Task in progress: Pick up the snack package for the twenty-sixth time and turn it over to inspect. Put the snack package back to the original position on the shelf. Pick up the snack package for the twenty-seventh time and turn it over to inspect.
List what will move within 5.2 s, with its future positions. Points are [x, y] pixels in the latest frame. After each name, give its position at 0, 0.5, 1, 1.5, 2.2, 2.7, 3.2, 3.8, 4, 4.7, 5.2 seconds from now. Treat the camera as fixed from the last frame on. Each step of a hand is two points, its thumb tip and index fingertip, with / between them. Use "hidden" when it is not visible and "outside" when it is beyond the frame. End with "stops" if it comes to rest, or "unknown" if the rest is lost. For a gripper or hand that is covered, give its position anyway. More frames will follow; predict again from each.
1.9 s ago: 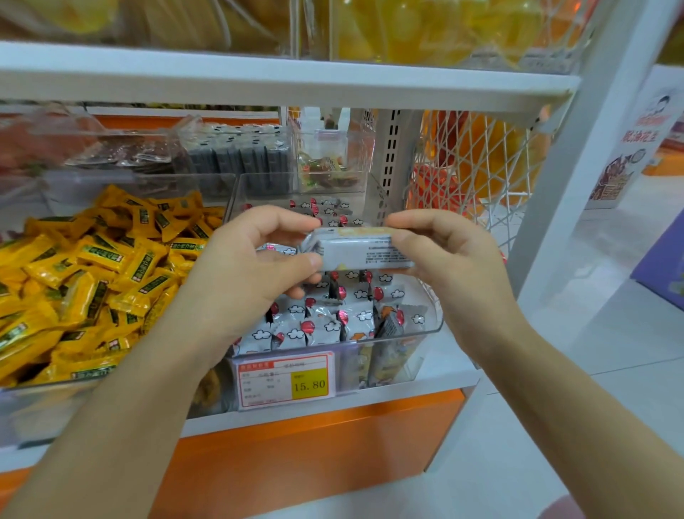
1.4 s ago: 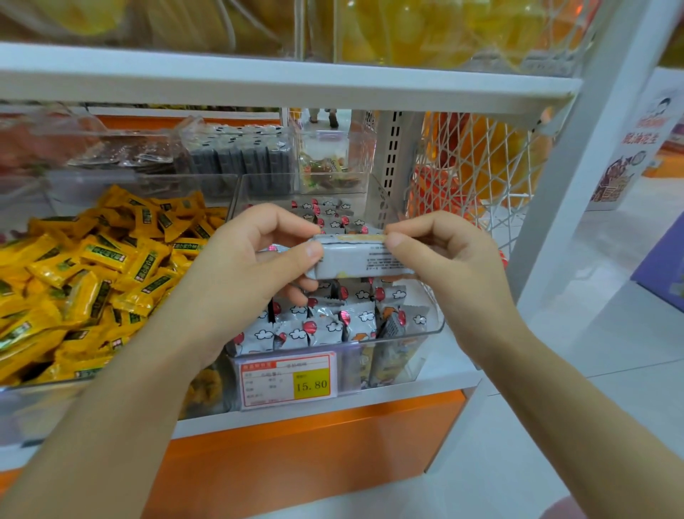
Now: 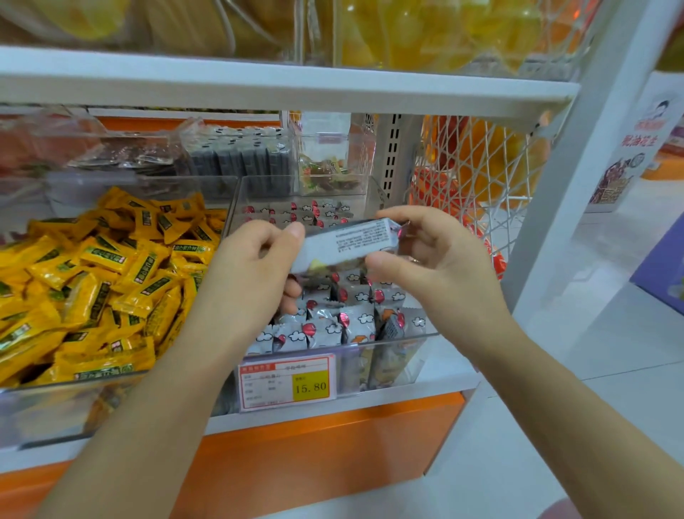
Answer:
silver cartoon snack package: [344, 246] [387, 198] [310, 192] hidden hidden hidden hidden hidden hidden hidden hidden
silver cartoon snack package: hidden hidden hidden hidden [334, 182] [339, 226] [337, 228] [350, 235] [349, 239] [344, 251] [348, 261]
left hand: [295, 219]/[298, 251] [334, 219]/[309, 200] [334, 240]/[307, 232] [309, 244]/[282, 220] [288, 227]/[286, 189] [273, 226]/[286, 236] [255, 223]/[274, 234] [284, 252]/[309, 213] [311, 251]/[313, 220] [323, 256]/[320, 227] [313, 236]/[310, 257]
right hand: [366, 258]/[373, 217] [389, 184]/[408, 175] [312, 182]/[311, 170] [309, 180]/[299, 178] [356, 158]/[360, 166] [392, 217]/[390, 225] [395, 234]/[397, 230] [400, 233]/[393, 209] [400, 230]/[396, 224] [388, 231]/[375, 223] [385, 225]/[370, 240]

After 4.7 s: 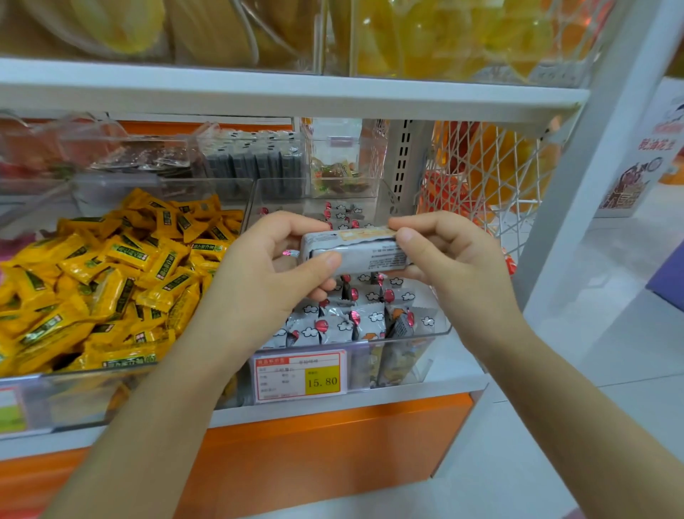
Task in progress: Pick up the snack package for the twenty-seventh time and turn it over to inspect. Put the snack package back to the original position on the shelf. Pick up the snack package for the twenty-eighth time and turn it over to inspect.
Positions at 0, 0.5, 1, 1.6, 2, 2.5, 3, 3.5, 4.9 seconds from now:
silver cartoon snack package: [356, 250] [359, 260] [354, 229] [319, 188] hidden hidden hidden hidden hidden
silver cartoon snack package: [368, 334] [368, 334] [368, 334] [368, 334] [368, 334] [368, 334] [383, 290] [364, 240] [351, 291]
left hand: [335, 255]/[334, 227] [327, 237]/[323, 256] [307, 211]/[322, 234] [353, 266]/[331, 240] [348, 262]/[333, 236] [346, 294]/[338, 258] [335, 273]/[334, 256] [309, 225]/[327, 248] [295, 284]/[319, 266]
right hand: [398, 232]/[386, 224] [396, 226]/[381, 241] [382, 230]/[373, 203] [325, 177]/[327, 166] [341, 171]/[324, 173] [382, 287]/[366, 279] [394, 244]/[398, 254] [427, 226]/[424, 242] [388, 298]/[386, 269]

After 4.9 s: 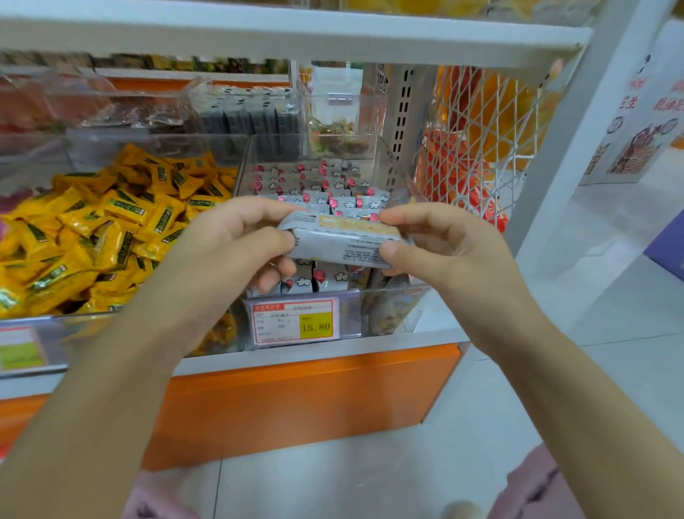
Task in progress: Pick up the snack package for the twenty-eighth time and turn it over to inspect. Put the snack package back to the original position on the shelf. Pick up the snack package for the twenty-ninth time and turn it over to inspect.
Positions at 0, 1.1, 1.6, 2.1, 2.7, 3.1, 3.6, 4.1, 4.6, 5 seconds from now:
silver cartoon snack package: [342, 240] [353, 248] [369, 213] [396, 239] [368, 282] [359, 284] stops
silver cartoon snack package: hidden hidden hidden hidden hidden [360, 247] [365, 242] [385, 199] [346, 202] [346, 197]
left hand: [288, 235]/[311, 216] [320, 227]/[324, 235] [336, 214]/[340, 192] [335, 263]/[344, 251] [336, 261]/[344, 235] [334, 251]/[342, 229] [329, 239]/[343, 224] [328, 229]/[324, 187] [275, 176]/[297, 202] [263, 179]/[297, 201]
right hand: [378, 247]/[376, 219] [386, 220]/[365, 219] [402, 220]/[407, 189] [413, 218]/[412, 201] [353, 273]/[364, 251] [370, 221]/[349, 225] [353, 221]/[362, 229] [443, 162]/[442, 172] [397, 192]/[398, 198] [395, 210]/[389, 198]

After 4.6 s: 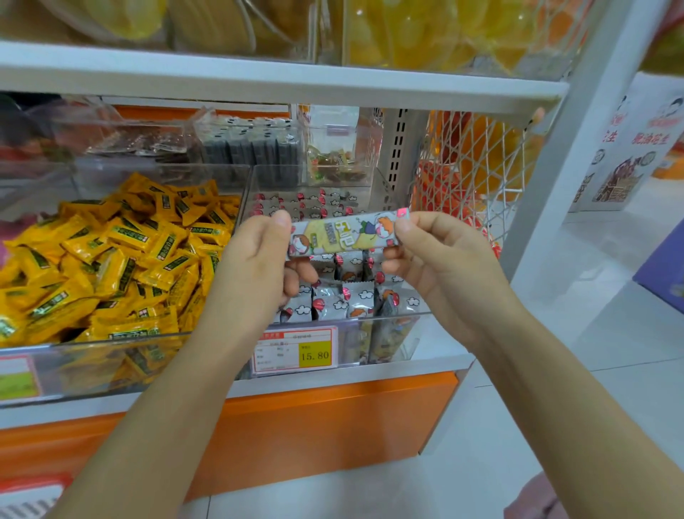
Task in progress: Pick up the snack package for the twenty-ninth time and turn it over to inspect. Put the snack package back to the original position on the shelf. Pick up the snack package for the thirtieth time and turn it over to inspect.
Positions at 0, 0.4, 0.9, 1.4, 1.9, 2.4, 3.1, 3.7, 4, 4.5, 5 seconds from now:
silver cartoon snack package: [346, 233] [346, 229] [349, 238] [354, 245] [354, 257] [346, 251] [371, 246] [361, 278] hidden hidden hidden
silver cartoon snack package: hidden hidden hidden hidden hidden hidden hidden hidden [353, 258] [382, 213] [342, 231]
left hand: [278, 208]/[299, 232] [267, 211]/[299, 232] [298, 240]/[318, 238] [320, 245]/[321, 217] [332, 255]/[331, 243] [311, 221]/[309, 249] [352, 281]/[337, 245] [356, 284]/[338, 245] [355, 277]/[338, 250] [316, 231]/[310, 193] [271, 214]/[286, 227]
right hand: [395, 225]/[396, 230] [393, 242]/[387, 231] [410, 231]/[400, 220] [390, 249]/[397, 231] [385, 236]/[385, 244] [379, 240]/[373, 217] [374, 232]/[375, 209] [377, 236]/[343, 221] [340, 252]/[343, 246] [429, 188]/[432, 193] [390, 230]/[382, 229]

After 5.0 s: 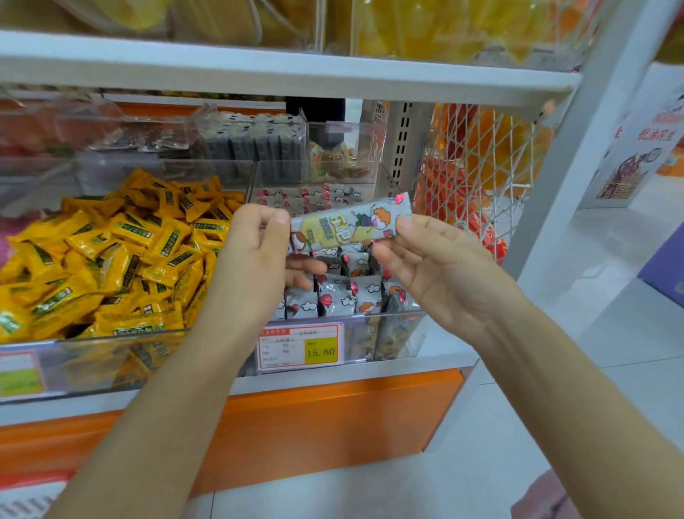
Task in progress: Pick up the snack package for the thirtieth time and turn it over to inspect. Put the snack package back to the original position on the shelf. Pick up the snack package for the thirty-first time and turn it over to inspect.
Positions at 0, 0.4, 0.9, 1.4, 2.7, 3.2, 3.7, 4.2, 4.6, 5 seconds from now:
silver cartoon snack package: [348, 226] [347, 230] [357, 230] [352, 245] [411, 199] [405, 210] [373, 238] hidden hidden hidden
silver cartoon snack package: hidden hidden hidden hidden hidden hidden hidden hidden [352, 239] [384, 205]
left hand: [277, 208]/[292, 222] [280, 205]/[290, 230] [307, 248]/[335, 220] [323, 229]/[332, 214] [350, 217]/[341, 197] [370, 271]/[356, 249] [373, 292]/[366, 277] [337, 255]/[343, 264] [322, 241]/[334, 241] [315, 218]/[315, 184]
right hand: [398, 225]/[390, 224] [395, 235]/[401, 239] [406, 224]/[392, 214] [377, 235]/[370, 227] [423, 195]/[430, 183] [410, 196]/[415, 196] [356, 239]/[364, 204] [371, 234]/[346, 231] [350, 231]/[348, 230] [420, 174]/[420, 181]

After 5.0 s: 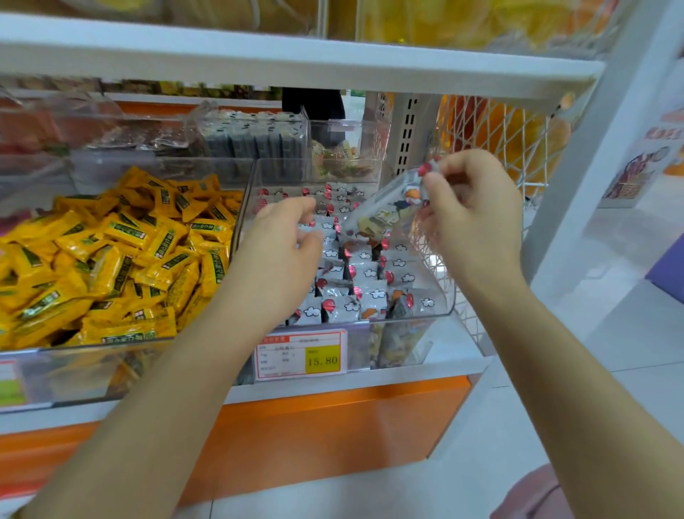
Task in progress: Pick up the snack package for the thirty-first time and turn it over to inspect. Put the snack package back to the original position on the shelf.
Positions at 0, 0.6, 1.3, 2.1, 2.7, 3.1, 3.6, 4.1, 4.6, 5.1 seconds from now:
silver cartoon snack package: [389, 204] [363, 215] [376, 222] [362, 237] [372, 249] [364, 231] [420, 194] [413, 208] [377, 211] [364, 241]
left hand: [316, 218]/[317, 182] [305, 202]/[312, 206] [322, 239]/[331, 206] [333, 231]/[338, 209] [346, 216]/[342, 238] [324, 201]/[325, 234] [356, 228]/[354, 218] [360, 255]/[371, 255] [362, 263]/[370, 264] [341, 252]/[360, 258]
right hand: [428, 171]/[428, 179] [407, 228]/[405, 217] [433, 226]/[428, 183] [394, 230]/[401, 201] [410, 209]/[386, 225] [421, 228]/[381, 196] [431, 196]/[438, 160] [421, 203]/[430, 167] [376, 196]/[383, 164] [351, 237]/[348, 222]

